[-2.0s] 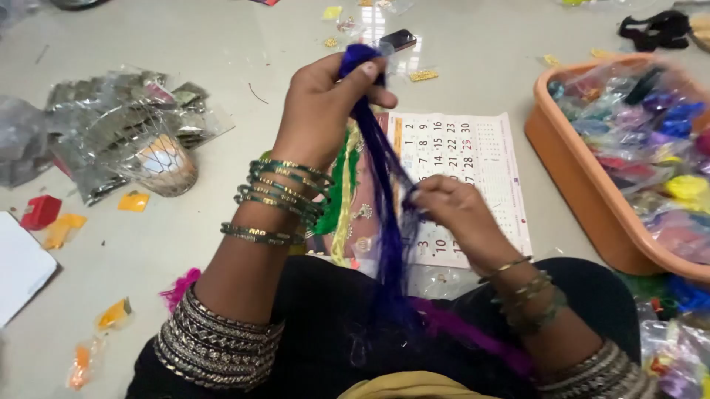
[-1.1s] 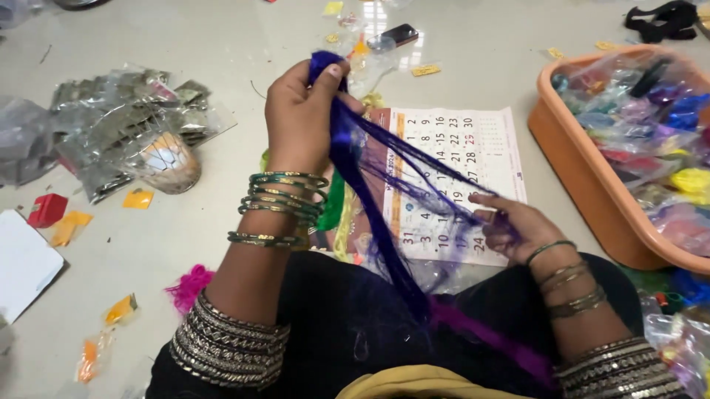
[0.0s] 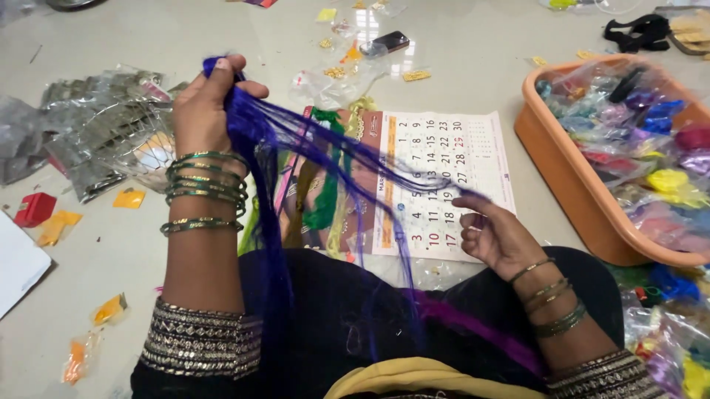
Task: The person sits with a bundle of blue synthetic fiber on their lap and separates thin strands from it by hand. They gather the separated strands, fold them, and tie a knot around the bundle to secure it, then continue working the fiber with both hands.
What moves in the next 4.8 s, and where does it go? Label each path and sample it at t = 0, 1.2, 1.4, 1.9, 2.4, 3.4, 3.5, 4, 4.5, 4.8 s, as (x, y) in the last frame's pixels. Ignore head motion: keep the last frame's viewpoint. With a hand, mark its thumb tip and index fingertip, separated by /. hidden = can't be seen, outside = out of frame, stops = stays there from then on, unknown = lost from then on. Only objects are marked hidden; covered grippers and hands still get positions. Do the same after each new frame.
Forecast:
blue synthetic fiber bundle: (268, 166) (325, 183) (382, 184) (404, 178) (344, 213) (394, 148) (420, 145) (564, 180) (476, 149) (400, 155)
left hand: (221, 58)/(239, 60) (322, 46)/(334, 51) (402, 51)/(414, 62) (363, 47)/(372, 60) (351, 97)/(351, 109) (396, 152)/(374, 114) (390, 198)/(390, 163) (367, 244)/(378, 225) (313, 169)/(312, 164) (413, 161)/(409, 119)
right hand: (469, 201)/(455, 204) (502, 201)/(505, 182) (428, 169)/(424, 130) (422, 211)/(413, 191) (450, 214)/(429, 183) (463, 44)/(447, 58) (493, 21)/(478, 33) (597, 99)/(589, 97) (490, 47)/(476, 60) (402, 81)/(392, 101)

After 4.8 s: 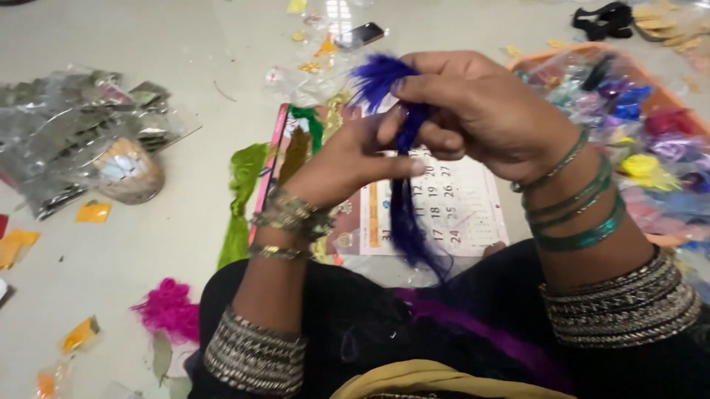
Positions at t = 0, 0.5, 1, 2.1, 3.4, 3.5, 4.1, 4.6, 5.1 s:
blue synthetic fiber bundle: (404, 161) (392, 190) (377, 153) (382, 172) (322, 191) (315, 193) (371, 177) (365, 173) (357, 180)
left hand: (417, 165)/(408, 120) (408, 126)/(418, 142) (345, 55)/(358, 56) (381, 65)/(376, 68) (282, 121)/(287, 121) (307, 125)/(312, 125) (353, 106)/(358, 96) (332, 108)/(337, 103) (327, 94)/(333, 89)
right hand: (409, 84)/(397, 105) (463, 62)/(437, 52) (380, 162)/(360, 147) (414, 160)/(401, 156) (404, 215)/(420, 218) (404, 185)/(401, 182) (392, 154)/(376, 157) (379, 170)/(367, 161) (394, 159)/(371, 165)

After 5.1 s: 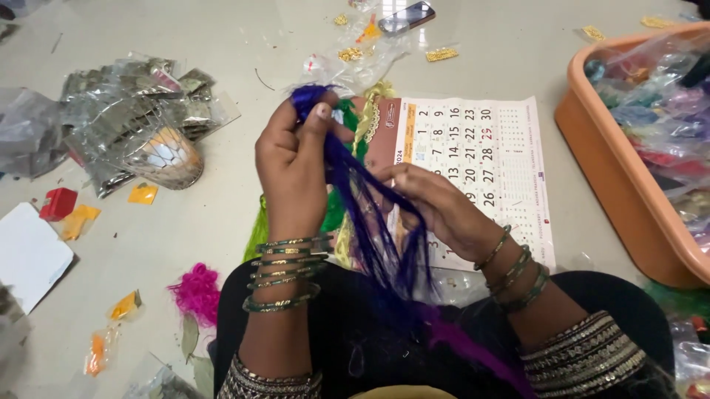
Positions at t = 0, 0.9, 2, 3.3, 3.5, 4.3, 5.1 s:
blue synthetic fiber bundle: (361, 199) (326, 232) (409, 186) (411, 207) (415, 215) (380, 207) (359, 236)
left hand: (324, 105)/(335, 97) (284, 97)/(301, 97) (403, 93)/(411, 92) (395, 52)/(417, 48) (416, 59)/(436, 54) (335, 77)/(364, 76) (373, 119)/(389, 109)
right hand: (407, 176)/(384, 178) (445, 223)/(449, 211) (393, 218)/(409, 166) (629, 181)/(654, 153) (457, 257)/(437, 235) (547, 222)/(540, 214) (382, 223)/(369, 230)

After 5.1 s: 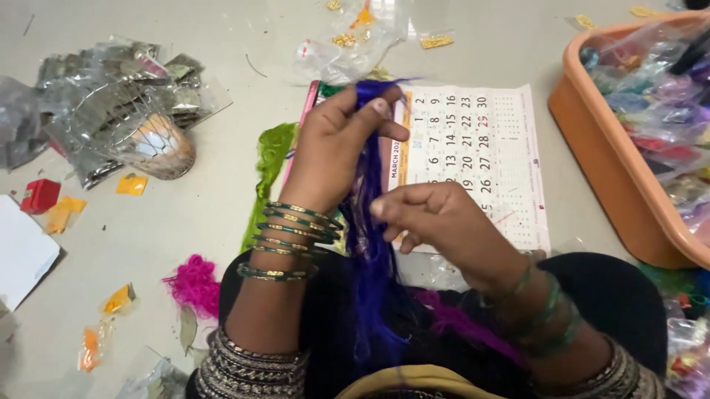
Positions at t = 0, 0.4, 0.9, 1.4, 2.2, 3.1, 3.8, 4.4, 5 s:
blue synthetic fiber bundle: (368, 222) (376, 217) (383, 206) (379, 204) (376, 229) (359, 210) (355, 201) (346, 202) (343, 203)
left hand: (383, 104)/(398, 94) (390, 118)/(406, 109) (387, 112)/(401, 102) (380, 110)/(392, 101) (388, 123)/(388, 92) (375, 129)/(378, 102) (345, 108)/(344, 86) (332, 117)/(328, 95) (342, 115)/(343, 103)
right hand: (392, 209)/(378, 216) (432, 184)/(413, 199) (450, 186)/(433, 185) (476, 182)/(457, 163) (440, 216)/(413, 227) (442, 224)/(425, 217) (470, 207)/(455, 211) (481, 215)/(464, 214) (449, 245)/(456, 186)

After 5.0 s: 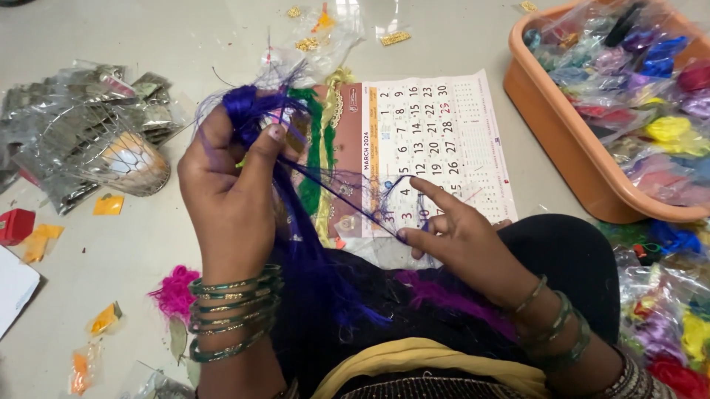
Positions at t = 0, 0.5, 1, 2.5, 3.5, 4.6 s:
blue synthetic fiber bundle: (294, 211) (287, 214) (262, 222) (283, 242) (276, 205) (286, 207)
left hand: (275, 127)/(274, 116) (261, 127)/(254, 99) (233, 134)/(225, 119) (256, 143)/(253, 130) (242, 128)/(242, 110) (253, 128)/(260, 119)
right hand: (405, 239)/(409, 182) (430, 214)/(415, 201) (420, 249)/(412, 235) (343, 264)/(339, 270) (389, 200)/(368, 204) (399, 196)/(385, 190)

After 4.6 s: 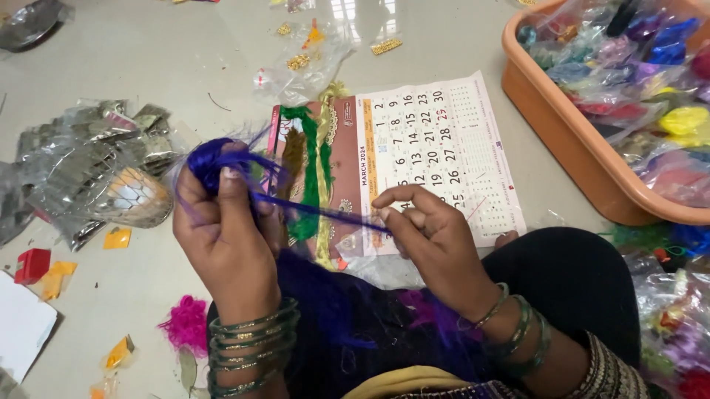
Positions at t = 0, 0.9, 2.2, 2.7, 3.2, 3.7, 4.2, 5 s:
blue synthetic fiber bundle: (272, 238) (257, 258) (248, 250) (211, 261) (215, 266) (290, 266) (303, 275) (266, 261)
left hand: (230, 166)/(238, 155) (206, 172)/(211, 153) (206, 183)/(206, 165) (149, 184)/(152, 171) (157, 171)/(156, 160) (291, 161)/(295, 145) (296, 159)/(297, 150) (232, 150)/(232, 136)
right hand: (388, 217)/(375, 211) (393, 265)/(350, 251) (376, 254)/(391, 221) (379, 259)/(386, 230) (396, 265)/(406, 235) (403, 194)/(389, 200) (349, 229)/(336, 247) (406, 262)/(412, 242)

